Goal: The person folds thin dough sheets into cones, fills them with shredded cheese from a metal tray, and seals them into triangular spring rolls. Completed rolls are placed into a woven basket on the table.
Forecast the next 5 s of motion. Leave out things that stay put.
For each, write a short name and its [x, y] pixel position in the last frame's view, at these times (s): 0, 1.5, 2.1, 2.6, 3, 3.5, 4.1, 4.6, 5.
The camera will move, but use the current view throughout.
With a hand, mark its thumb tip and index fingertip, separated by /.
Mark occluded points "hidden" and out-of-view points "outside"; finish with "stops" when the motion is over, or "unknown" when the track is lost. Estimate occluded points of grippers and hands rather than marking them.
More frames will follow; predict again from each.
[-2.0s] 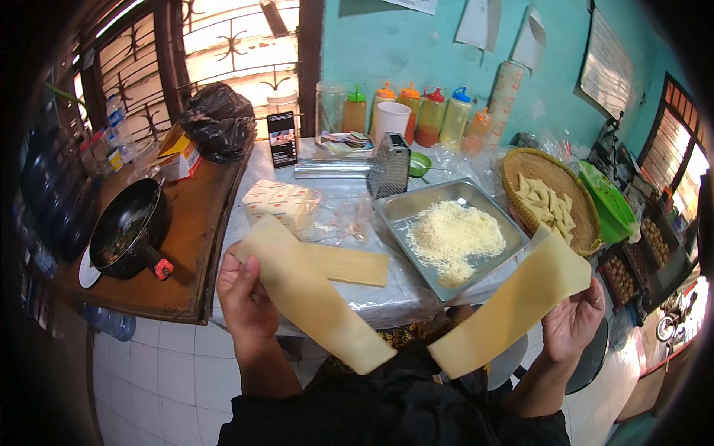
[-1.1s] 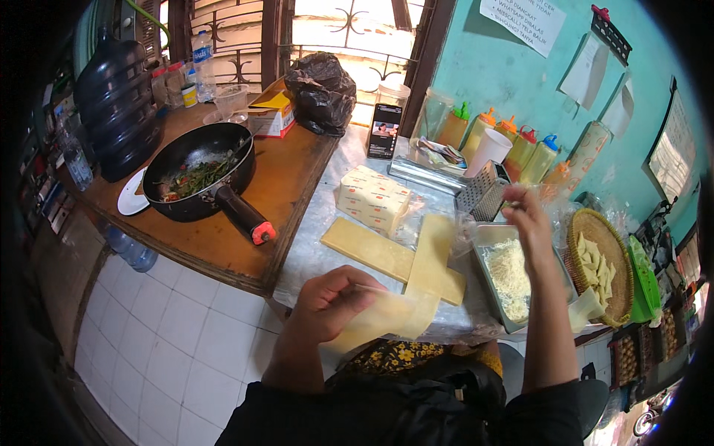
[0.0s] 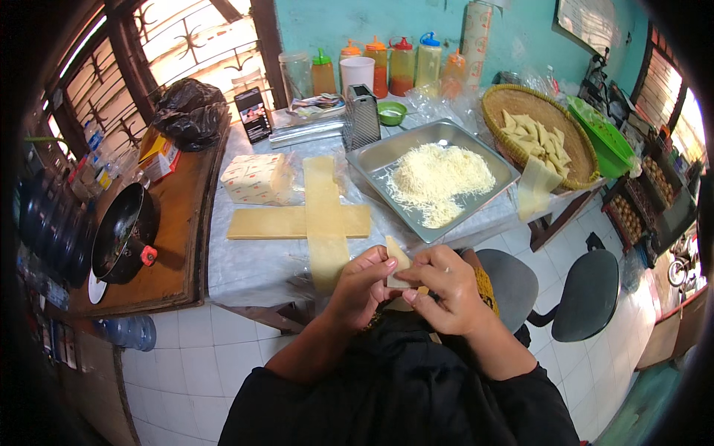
thin dough sheet: [397, 263] [488, 275] [457, 273] [456, 256] [465, 256] [464, 266] stops
left hand: [391, 258]/[396, 260] [437, 317]/[443, 302] [425, 265]/[425, 249] [437, 281]/[446, 262] [448, 291]/[461, 278] [449, 292]/[460, 276] [450, 293]/[457, 276] stops
right hand: [411, 289]/[408, 275] [547, 246]/[541, 238] [517, 254]/[522, 238] [455, 280]/[461, 272] [464, 284]/[465, 281] [471, 291]/[464, 286] [465, 288]/[460, 284] [459, 289]/[460, 284] [460, 293]/[460, 284]

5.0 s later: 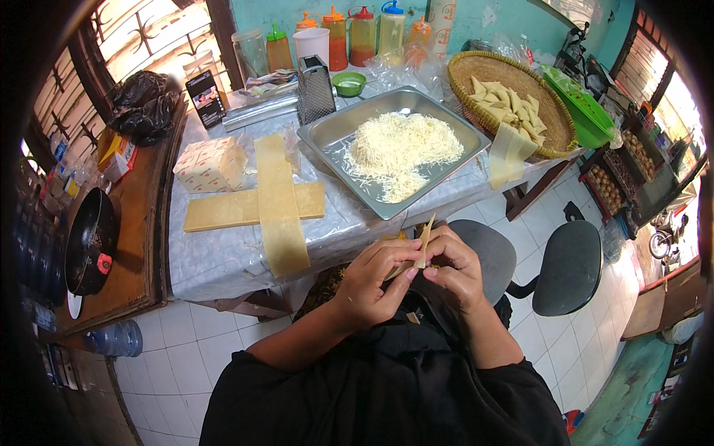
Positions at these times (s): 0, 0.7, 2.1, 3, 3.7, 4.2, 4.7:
thin dough sheet: [425, 243] [423, 243] [425, 240] [422, 245] [419, 239] [417, 246] [412, 253]
right hand: [426, 274]/[425, 264] [423, 273]/[422, 264] [427, 270]/[428, 267] [427, 273]/[426, 268] [423, 267]/[423, 264] [423, 263]/[426, 260] [446, 258]/[443, 257]

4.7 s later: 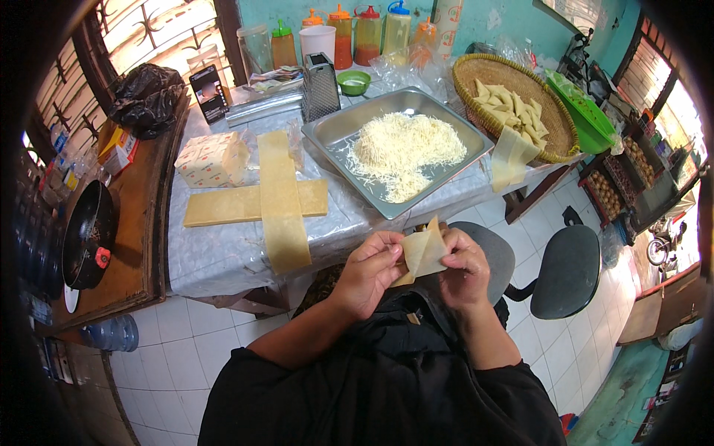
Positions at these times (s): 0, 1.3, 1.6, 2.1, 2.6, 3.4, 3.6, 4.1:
thin dough sheet: [415, 253] [349, 212] [337, 223] [289, 253] [376, 274] [413, 269] [414, 269] [429, 272]
thin dough sheet: [434, 251] [491, 222] [521, 247] [575, 218] [516, 148] [508, 160] [510, 165] [512, 152]
left hand: [398, 248]/[404, 240] [262, 194]/[275, 178] [232, 189]/[241, 173] [269, 233]/[267, 224] [373, 272]/[376, 256] [413, 260]/[419, 256] [416, 262]/[424, 259] [431, 272]/[445, 262]
right hand: [449, 259]/[446, 258] [565, 235]/[558, 221] [604, 261]/[602, 241] [603, 227]/[604, 211] [536, 124]/[521, 117] [523, 156]/[529, 156] [525, 156]/[524, 157] [506, 196]/[504, 182]

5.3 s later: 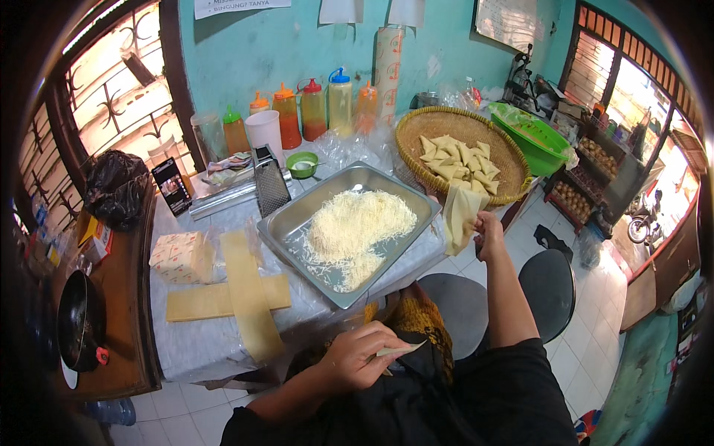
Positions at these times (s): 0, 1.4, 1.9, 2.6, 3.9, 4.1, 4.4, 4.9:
thin dough sheet: [399, 350] [441, 300] [454, 211] stops
thin dough sheet: [248, 295] [248, 295] [245, 293] [286, 323] [384, 337] [389, 331] [387, 327] [388, 324]
thin dough sheet: [462, 217] [442, 219] hidden hidden hidden hidden hidden hidden
left hand: [396, 355]/[404, 346] [383, 306]/[382, 276] [243, 299]/[240, 295] [293, 334]/[283, 316] [378, 370]/[381, 348] [382, 370]/[388, 343] [385, 371]/[387, 340] [383, 373]/[389, 335]
right hand: [478, 212]/[474, 214] [475, 278]/[460, 267] [493, 148]/[490, 147] [335, 368]/[315, 358] [404, 351]/[391, 343] [393, 359]/[392, 350] [388, 357]/[391, 350] [387, 354]/[390, 345]

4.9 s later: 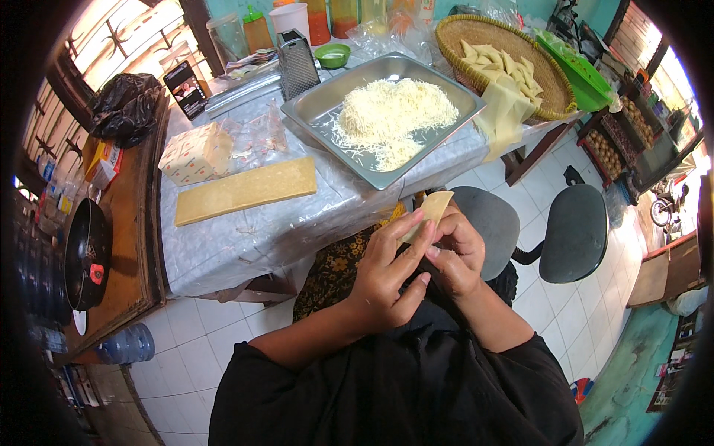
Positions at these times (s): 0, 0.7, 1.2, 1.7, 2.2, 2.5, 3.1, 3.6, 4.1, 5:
thin dough sheet: [430, 214] [430, 220] [425, 225] [424, 217] [421, 220] [417, 220] [406, 232] [383, 214] [332, 190] [285, 186]
thin dough sheet: hidden hidden hidden hidden hidden hidden [422, 230] [439, 221] [531, 202] [493, 99]
left hand: [419, 275]/[434, 224] [411, 257]/[422, 230] [409, 252]/[411, 242] [406, 249]/[406, 237] [411, 255]/[409, 240] [404, 252]/[403, 244] [383, 233]/[390, 226] [358, 207]/[369, 197] [217, 194]/[228, 175] [290, 174]/[297, 167]
right hand: [428, 249]/[432, 240] [429, 250]/[430, 247] [424, 252]/[426, 247] [420, 246]/[421, 242] [418, 250]/[419, 244] [414, 253]/[416, 245] [439, 238]/[431, 241] [484, 214]/[473, 210] [617, 223]/[615, 195] [521, 62]/[501, 47]

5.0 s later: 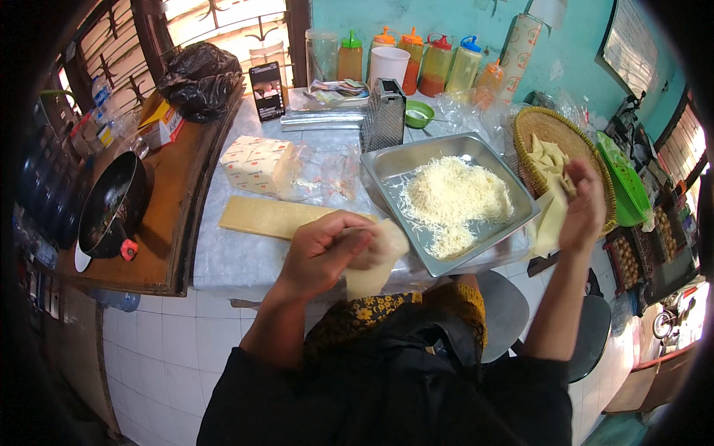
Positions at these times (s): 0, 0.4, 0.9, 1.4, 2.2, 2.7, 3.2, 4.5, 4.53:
thin dough sheet: [374, 259] [401, 264] [358, 268] [437, 333] [441, 312] [415, 300] [413, 304] [445, 163] [446, 164]
left hand: [369, 237]/[376, 231] [396, 175]/[409, 161] [279, 179]/[280, 160] [415, 352]/[468, 271] [421, 264]/[461, 258] [402, 249]/[442, 247] [390, 263]/[426, 245] [449, 178]/[455, 158] [446, 182]/[451, 161]
right hand: [589, 193]/[576, 170] [417, 333]/[398, 320] [442, 308]/[425, 291] [465, 321]/[458, 295] [467, 318]/[470, 308] [423, 335]/[426, 320] [432, 302]/[452, 259] [461, 227]/[463, 226] [453, 238]/[457, 235]

